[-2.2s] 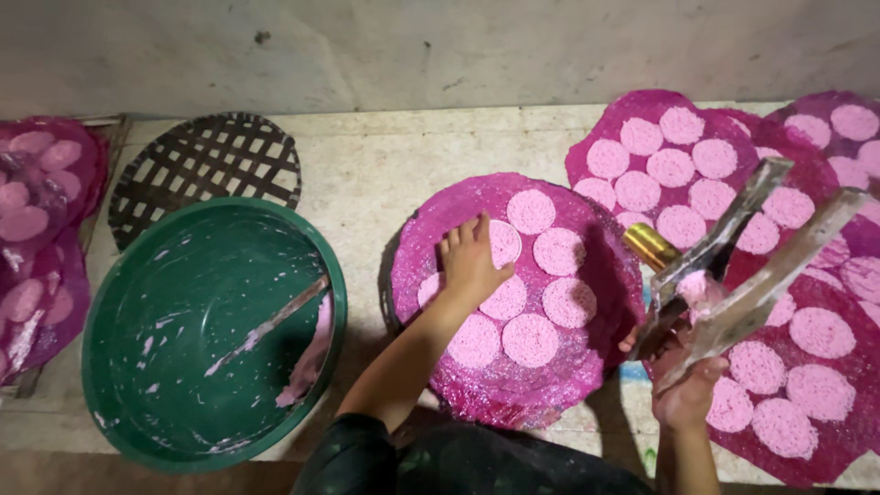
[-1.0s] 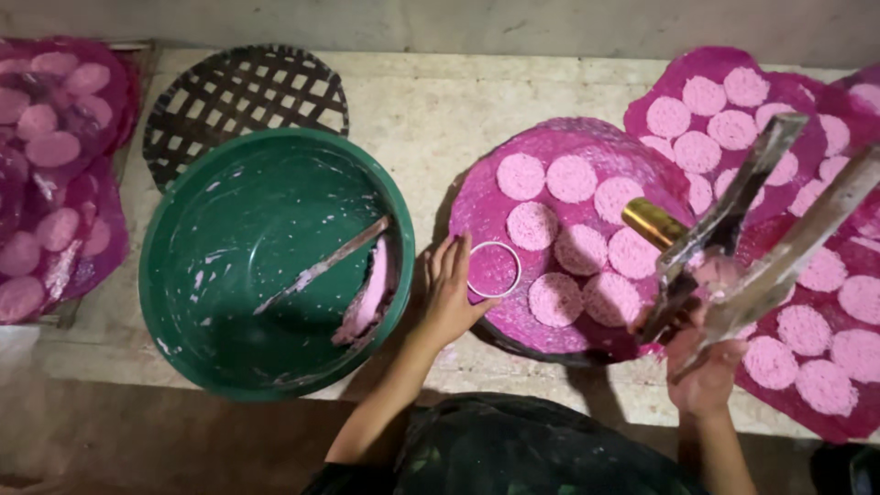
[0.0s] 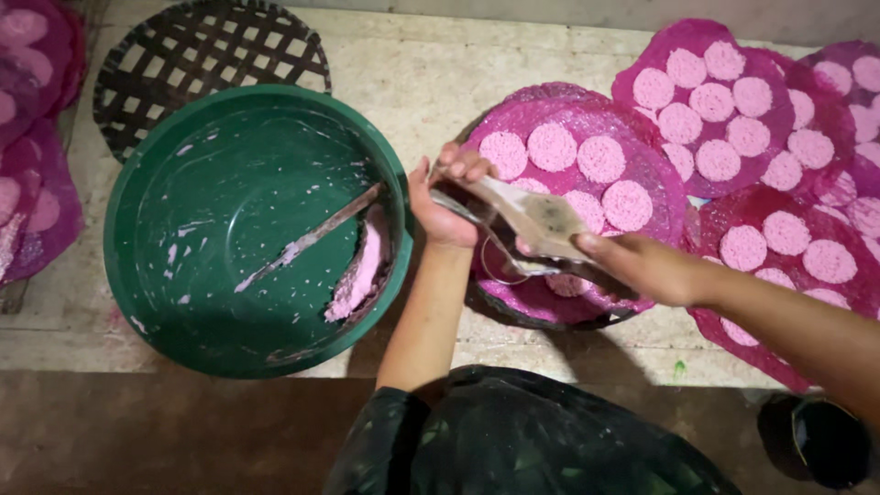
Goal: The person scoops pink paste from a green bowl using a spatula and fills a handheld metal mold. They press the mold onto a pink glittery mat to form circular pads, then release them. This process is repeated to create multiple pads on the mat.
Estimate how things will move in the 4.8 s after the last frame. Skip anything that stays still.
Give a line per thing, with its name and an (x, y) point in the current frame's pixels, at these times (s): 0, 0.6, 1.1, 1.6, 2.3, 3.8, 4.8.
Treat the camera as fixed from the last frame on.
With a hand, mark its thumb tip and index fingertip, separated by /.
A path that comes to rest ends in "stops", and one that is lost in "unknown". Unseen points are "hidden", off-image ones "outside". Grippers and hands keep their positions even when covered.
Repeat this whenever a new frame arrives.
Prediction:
metal dough press with brass nozzle: (533, 231) (535, 223) (521, 237) (532, 222) (679, 222) (248, 350) (293, 275)
white ring mold: (505, 261) (505, 261) (505, 261) (505, 261) (519, 256) (505, 216) (505, 216)
left hand: (422, 160)/(445, 166) (435, 163)/(452, 171) (429, 174)/(442, 182) (437, 159)/(452, 170) (528, 286)/(500, 210) (283, 374)/(306, 321) (229, 304)/(277, 301)
right hand: (583, 238)/(599, 278) (576, 236)/(597, 256) (563, 247)/(574, 279) (570, 238)/(579, 258) (715, 292)/(655, 270) (353, 408)/(377, 355) (355, 234)/(345, 230)

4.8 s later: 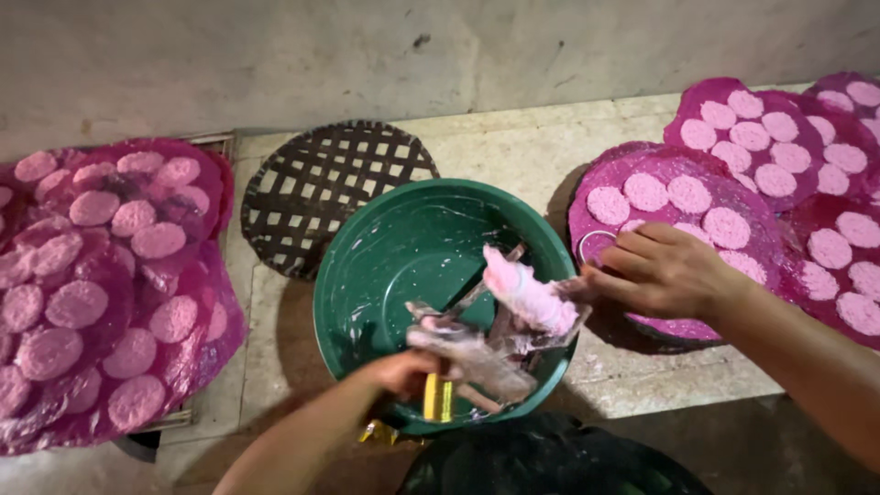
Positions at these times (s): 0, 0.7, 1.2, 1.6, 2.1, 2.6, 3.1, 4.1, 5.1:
metal dough press with brass nozzle: (488, 337) (321, 272) (354, 301) (358, 302) (361, 303) (364, 303) (363, 304) (365, 300) (415, 376)
long spatula: (478, 289) (478, 289) (478, 289) (478, 289) (478, 289) (478, 289) (478, 289) (478, 289) (570, 285)
left hand: (445, 372)/(474, 364) (341, 300)/(334, 281) (368, 320)/(351, 301) (368, 320)/(351, 300) (368, 320)/(355, 301) (369, 316)/(356, 299) (374, 317)/(358, 301) (379, 316)/(364, 297) (458, 404)/(434, 366)
right hand: (597, 278)/(594, 275) (517, 302)/(513, 278) (493, 321)/(502, 311) (493, 323)/(501, 311) (497, 323)/(503, 310) (495, 326)/(505, 312) (495, 329)/(507, 315) (501, 334)/(503, 312) (561, 310)/(560, 295)

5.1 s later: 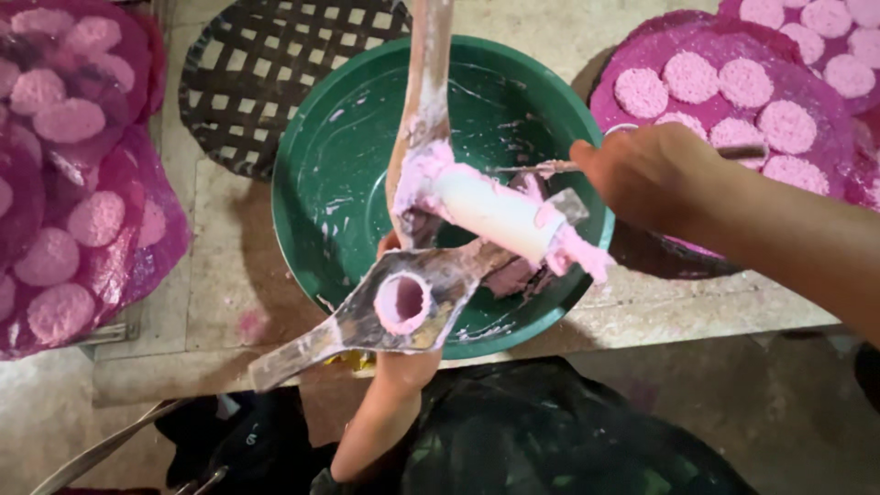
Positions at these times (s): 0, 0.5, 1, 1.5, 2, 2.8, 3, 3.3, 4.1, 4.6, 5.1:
metal dough press with brass nozzle: (419, 247) (443, 244) (436, 231) (428, 216) (398, 207) (507, 231) (466, 206) (460, 172) (465, 198) (423, 167) (443, 149)
long spatula: (605, 162) (594, 148) (559, 217) (529, 274) (553, 263) (646, 218) (689, 248) (733, 224) (623, 240) (490, 170) (513, 200)
left hand: (472, 283)/(444, 236) (486, 279)/(446, 229) (483, 254)/(440, 214) (468, 238)/(434, 209) (437, 228)/(411, 201) (525, 232)/(543, 202) (449, 180)/(484, 160) (434, 146)/(475, 131) (500, 240)/(486, 170) (459, 170)/(438, 124) (482, 199)/(387, 88)
right hand: (606, 176)/(605, 160) (598, 187)/(610, 186) (577, 230)/(575, 231) (565, 290)/(557, 285) (607, 286)/(571, 265) (754, 250)/(716, 218) (594, 281)/(595, 258) (812, 266)/(779, 213) (621, 273)/(614, 250) (585, 249)/(571, 189) (555, 239)/(544, 190)

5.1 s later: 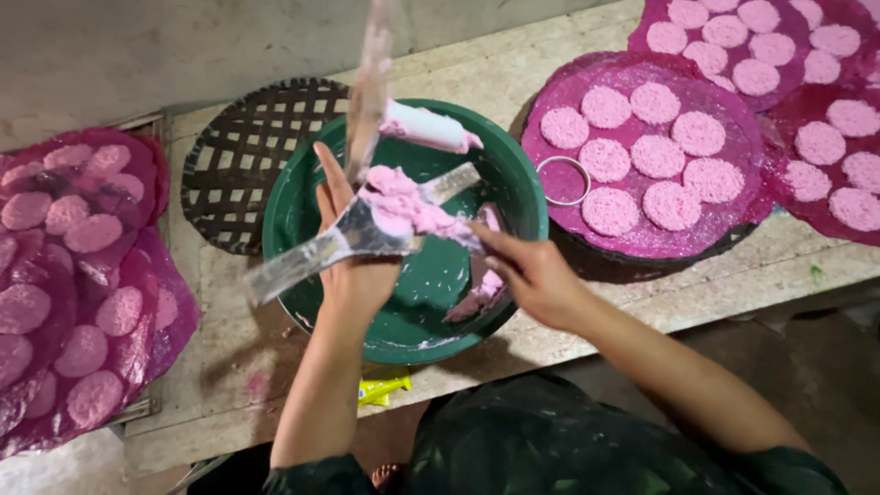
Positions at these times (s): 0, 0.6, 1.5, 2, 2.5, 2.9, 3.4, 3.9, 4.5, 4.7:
metal dough press with brass nozzle: (374, 199) (429, 218) (586, 285) (655, 237) (799, 124) (783, 105) (870, 43) outside outside (797, 78)
long spatula: (461, 231) (518, 225) (518, 225) (518, 225) (534, 198) (530, 274) stops
pink mat with round pads: (646, 157) (646, 157) (646, 157) (646, 157) (646, 157) (646, 157) (646, 157) (683, 117) (696, 114) (696, 114)
round tray stacked with pink mats: (643, 165) (643, 165) (643, 165) (643, 165) (643, 165) (643, 165) (643, 165) (678, 125) (688, 121) (688, 121)
left hand: (422, 234)/(311, 160) (416, 280)/(439, 259) (579, 280)/(602, 263) (668, 265)/(644, 247) (544, 235)/(548, 166) (546, 274)/(528, 186) (609, 213)/(597, 197) (601, 207)/(580, 206) (602, 201)/(568, 186) (645, 110)/(625, 80)
right hand: (490, 257)/(470, 217) (548, 237)/(530, 178) (686, 301)/(680, 251) (768, 298)/(681, 235) (802, 220)/(753, 171) (837, 189)/(752, 141) outside/(825, 87) outside/(855, 84) outside/(842, 76) outside/(795, 99)

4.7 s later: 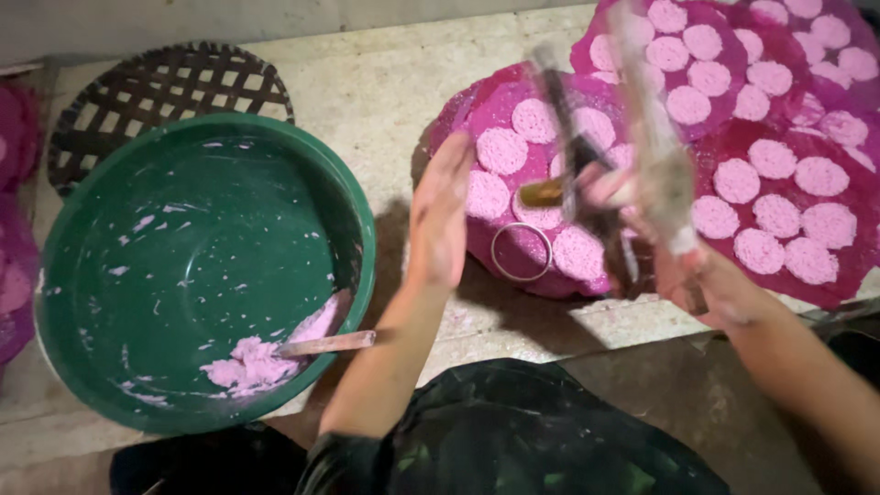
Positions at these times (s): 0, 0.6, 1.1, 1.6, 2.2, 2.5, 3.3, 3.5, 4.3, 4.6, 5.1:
metal dough press with brass nozzle: (619, 179) (551, 228) (528, 234) (502, 220) (516, 221) (506, 224) (673, 226) (657, 208) (307, 142) stops
white ring mold: (521, 252) (521, 252) (521, 252) (521, 252) (521, 252) (521, 252) (518, 261) (487, 263) (380, 332) (406, 316) (406, 316)
pink mat with round pads: (550, 182) (550, 182) (550, 182) (550, 182) (550, 182) (550, 182) (550, 182) (550, 182) (550, 182) (550, 182) (562, 197)
left hand: (456, 184)/(457, 137) (438, 176)/(447, 149) (413, 185)/(427, 178) (395, 162)/(411, 162) (411, 161)/(428, 162) (399, 161)/(435, 156) (528, 290)/(487, 233) (508, 297)/(454, 244) (404, 361)/(394, 324) (429, 320)/(432, 289) (457, 173)/(447, 152)
right hand: (697, 241)/(625, 197) (608, 221)/(614, 270) (565, 227)/(596, 284) (549, 229)/(560, 261) (564, 217)/(581, 264) (568, 239)/(552, 253) (732, 287)/(654, 265) (718, 273)/(639, 253) (333, 175)/(349, 162) (510, 138)/(500, 115) (618, 144)/(624, 137)

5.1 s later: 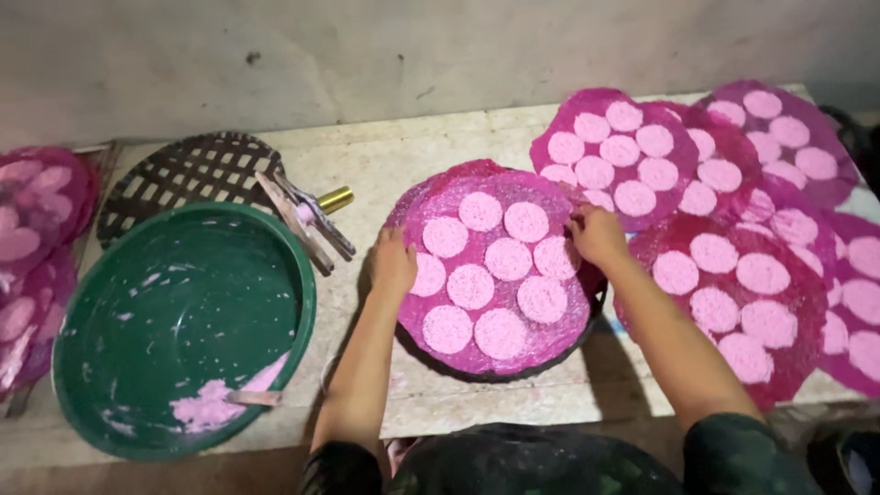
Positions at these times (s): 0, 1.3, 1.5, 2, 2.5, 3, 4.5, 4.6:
metal dough press with brass nozzle: (307, 217) (307, 217) (307, 217) (307, 217) (307, 217) (328, 204) (451, 271) (457, 264)
green plastic bowl: (184, 331) (184, 331) (184, 331) (184, 331) (184, 331) (217, 315) (176, 294) (176, 294)
pink mat with round pads: (492, 271) (653, 196) (767, 244) (790, 279) (576, 283) stops
left hand: (411, 242)/(403, 223) (499, 168)/(492, 163) (618, 196)/(616, 190) (717, 210)/(718, 194) (365, 381)/(352, 369) (337, 378)/(330, 378) (348, 225)/(357, 238) (356, 222)/(366, 234)
right hand: (568, 221)/(575, 215) (699, 211)/(686, 207) (848, 255)/(838, 252) outside (432, 232)/(429, 219) (330, 236)/(345, 210) (463, 255)/(494, 285) (469, 252)/(502, 281)

